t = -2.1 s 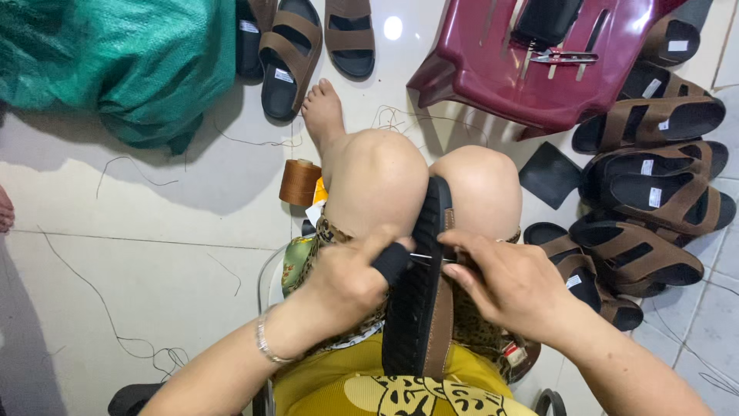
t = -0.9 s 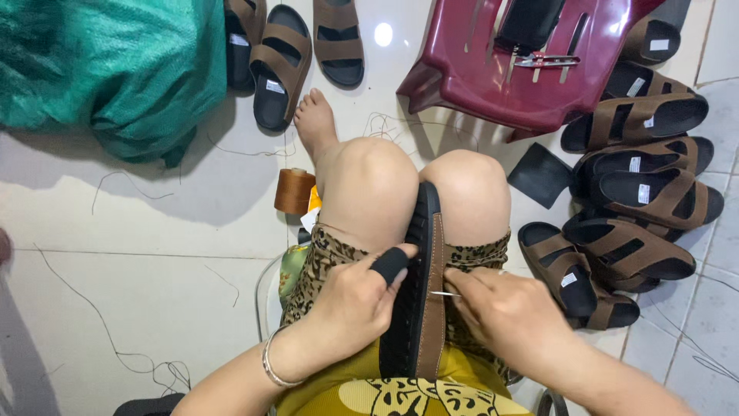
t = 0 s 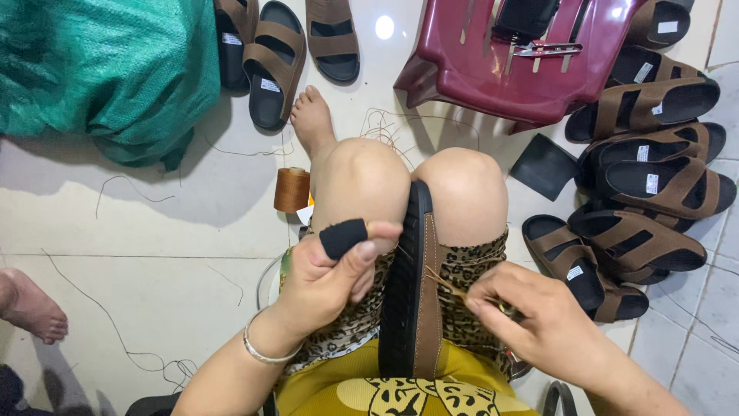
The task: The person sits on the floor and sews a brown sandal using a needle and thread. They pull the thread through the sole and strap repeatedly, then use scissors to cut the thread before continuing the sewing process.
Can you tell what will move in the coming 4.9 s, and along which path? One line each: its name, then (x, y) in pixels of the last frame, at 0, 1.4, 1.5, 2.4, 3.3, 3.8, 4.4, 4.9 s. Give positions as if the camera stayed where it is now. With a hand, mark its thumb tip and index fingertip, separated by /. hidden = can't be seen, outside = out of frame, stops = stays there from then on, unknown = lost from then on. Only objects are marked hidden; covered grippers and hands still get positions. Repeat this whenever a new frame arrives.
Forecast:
metal sewing awl: (499, 305) (485, 265) (487, 267) (481, 265) (495, 264) (511, 282) (547, 246) (449, 332)
brown sewing thread: (445, 283) (444, 275) (444, 275) (440, 273) (441, 276) (452, 283) (466, 260) (463, 302)
left hand: (372, 249)/(396, 230) (438, 299)/(426, 326) (432, 302)/(423, 325) (440, 316)/(435, 325) (395, 279)/(361, 306) (414, 225)/(421, 198) (298, 169)/(295, 133) (422, 376)/(376, 353)
right hand: (471, 307)/(473, 304) (458, 269)/(460, 281) (459, 271)/(459, 282) (444, 267)/(445, 273) (472, 265)/(470, 267) (486, 287)/(484, 284) (504, 238)/(502, 230) (417, 327)/(418, 278)

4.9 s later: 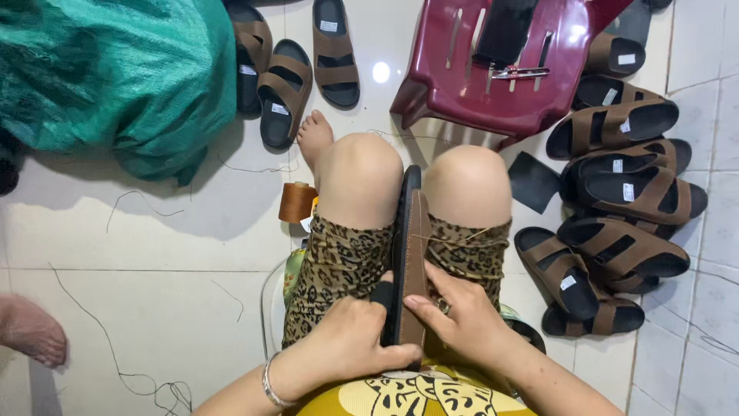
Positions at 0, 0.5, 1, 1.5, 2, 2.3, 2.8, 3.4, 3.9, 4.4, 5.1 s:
brown sandal with black sole: (408, 260) (421, 259) (422, 250) (422, 236) (420, 230) (422, 219) (435, 189) (435, 189) (435, 189) (435, 189) (420, 205)
metal sewing awl: (442, 305) (524, 279) (487, 258) (484, 255) (449, 234) (453, 234) (512, 237) (531, 221) (517, 220) (524, 211) (483, 223)
brown sewing thread: (453, 239) (453, 239) (453, 239) (432, 228) (414, 218) (420, 226) (466, 231) (462, 227) (459, 200) (408, 187) (411, 206)
left hand: (418, 349)/(374, 333) (340, 271)/(347, 269) (422, 272)/(431, 172) (426, 260)/(432, 162) (406, 221)/(400, 202) (411, 229)/(419, 215) (447, 243)/(431, 267) (412, 254)/(412, 281) (408, 41)/(426, 61) (347, 105)/(344, 94) (422, 238)/(428, 151)
right hand: (412, 301)/(412, 257) (491, 278)/(507, 234) (484, 273)/(450, 246) (499, 282)/(451, 236) (449, 246)/(454, 210) (450, 249)/(458, 212) (490, 242)/(486, 259) (508, 216)/(508, 219) (492, 217)/(495, 220) (523, 226)/(517, 192) (504, 240)/(449, 207)

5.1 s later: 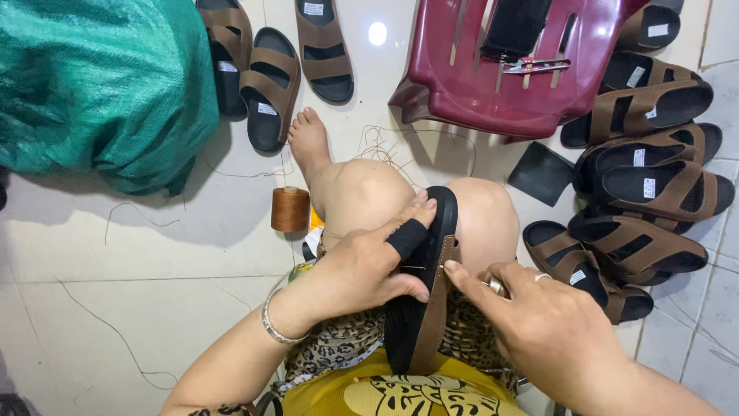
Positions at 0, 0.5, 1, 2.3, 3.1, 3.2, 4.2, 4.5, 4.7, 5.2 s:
metal sewing awl: (493, 284) (469, 276) (562, 296) (536, 292) (507, 274) (505, 276) (468, 269) (570, 294) (557, 270) (521, 289)
brown sewing thread: (413, 267) (433, 292) (447, 270) (470, 288) (423, 268) (423, 268) (437, 266) (471, 270) (475, 270) (463, 282)
left hand: (426, 300)/(432, 206) (392, 319)/(403, 324) (398, 260)/(398, 241) (461, 169)/(474, 158) (428, 299)/(435, 203) (428, 300)/(436, 202) (430, 278)/(431, 266) (397, 246)/(385, 217) (461, 305)/(448, 332) (474, 351)/(461, 332)
right hand: (516, 301)/(456, 267) (468, 290)/(475, 250) (544, 314)/(528, 262) (496, 290)/(497, 284) (495, 293)/(463, 265) (496, 292)/(461, 265) (467, 281)/(467, 250) (559, 313)/(541, 259) (531, 279)/(520, 287) (487, 296)/(465, 290)

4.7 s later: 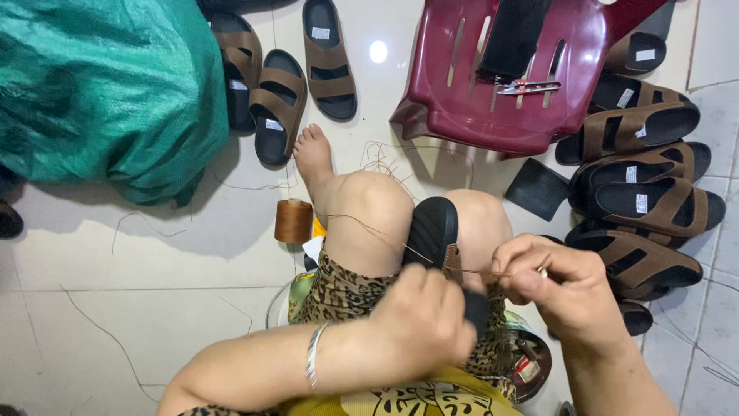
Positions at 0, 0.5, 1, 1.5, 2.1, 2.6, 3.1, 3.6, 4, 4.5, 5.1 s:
brown sandal with black sole: (433, 248) (433, 248) (433, 248) (433, 248) (433, 248) (433, 248) (433, 248) (425, 273) (419, 271) (428, 277) (418, 283)
metal sewing awl: (543, 270) (510, 289) (515, 284) (533, 287) (520, 292) (515, 296) (579, 229) (495, 268) (489, 267) (471, 258) (515, 271)
brown sewing thread: (468, 272) (455, 281) (459, 290) (482, 280) (471, 279) (431, 241) (409, 242) (416, 257) (416, 257) (434, 268) (423, 261)
left hand: (455, 305)/(442, 331) (463, 341)/(453, 327) (411, 288)/(392, 310) (472, 311)/(449, 320) (421, 297)/(385, 333) (412, 92)/(434, 101) (288, 129)/(265, 142) (425, 288)/(433, 196) (429, 285)/(433, 198) (404, 285)/(408, 295) (377, 248)/(369, 218)
right hand: (519, 279)/(510, 288) (479, 296)/(458, 290) (473, 278)/(470, 272) (508, 291)/(484, 287) (493, 267)/(495, 262) (484, 291)/(485, 289) (557, 236)/(572, 185) (493, 290)/(456, 262) (512, 295)/(457, 254) (471, 274)/(472, 239) (511, 288)/(482, 263)

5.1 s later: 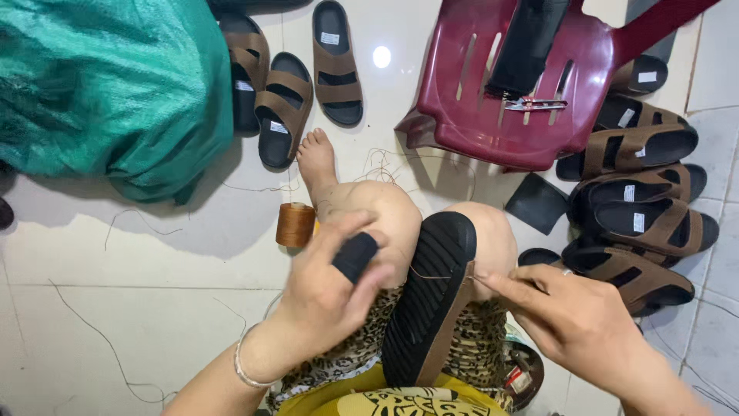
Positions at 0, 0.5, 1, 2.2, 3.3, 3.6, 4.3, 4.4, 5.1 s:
metal sewing awl: (520, 287) (453, 265) (478, 277) (530, 298) (508, 280) (594, 232) (508, 278) (505, 276) (472, 267)
brown sewing thread: (433, 277) hidden hidden (470, 289) (431, 242) (412, 259) (427, 263) (427, 263) (435, 272)
left hand: (387, 264)/(380, 233) (442, 303)/(435, 218) (444, 291)/(450, 272) (462, 325)/(446, 322) (373, 83)/(391, 100) (297, 141)/(270, 156) (441, 296)/(448, 213) (442, 294)/(447, 215) (420, 262)/(432, 255)
right hand: (515, 303)/(488, 279) (457, 279)/(456, 260) (479, 291)/(480, 263) (523, 307)/(506, 329) (480, 268)/(487, 276) (570, 235)/(582, 197) (517, 301)/(465, 263) (518, 301)/(466, 261) (469, 284)/(477, 249)

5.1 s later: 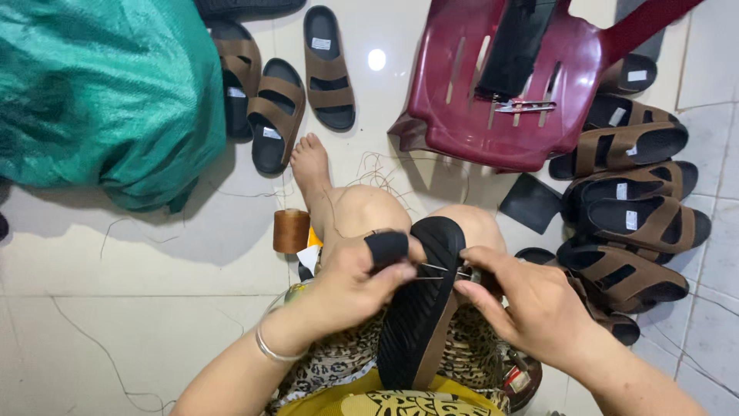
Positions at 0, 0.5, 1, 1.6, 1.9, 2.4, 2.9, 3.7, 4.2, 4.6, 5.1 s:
brown sandal with black sole: (421, 304) (474, 305) (474, 305) (474, 305) (474, 305) (474, 305) (474, 305) (474, 305) (424, 299) (420, 294) (408, 304)
metal sewing awl: (464, 273) (520, 293) (514, 277) (505, 307) (532, 295) (491, 310) (518, 312) (572, 245) (502, 271) (506, 270) (458, 265)
brown sewing thread: (427, 278) (474, 304) (457, 277) (457, 293) (467, 286) (424, 266) (456, 278) (445, 268) (423, 266) (423, 266) hidden
left hand: (413, 268)/(425, 262) (378, 241)/(373, 228) (468, 329)/(445, 334) (458, 330)/(434, 326) (449, 323)/(432, 324) (453, 326)/(447, 322) (421, 291)/(446, 299) (299, 138)/(289, 134) (433, 301)/(438, 212) (435, 298)/(442, 218) (441, 295)/(440, 215)
right hand: (461, 289)/(470, 255) (497, 309)/(486, 279) (482, 284)/(485, 258) (460, 322)/(460, 294) (508, 293)/(487, 297) (451, 303)/(435, 289) (490, 287)/(495, 283) (554, 248)/(560, 200) (497, 298)/(459, 266) (523, 294)/(462, 263) (505, 277)/(484, 269)

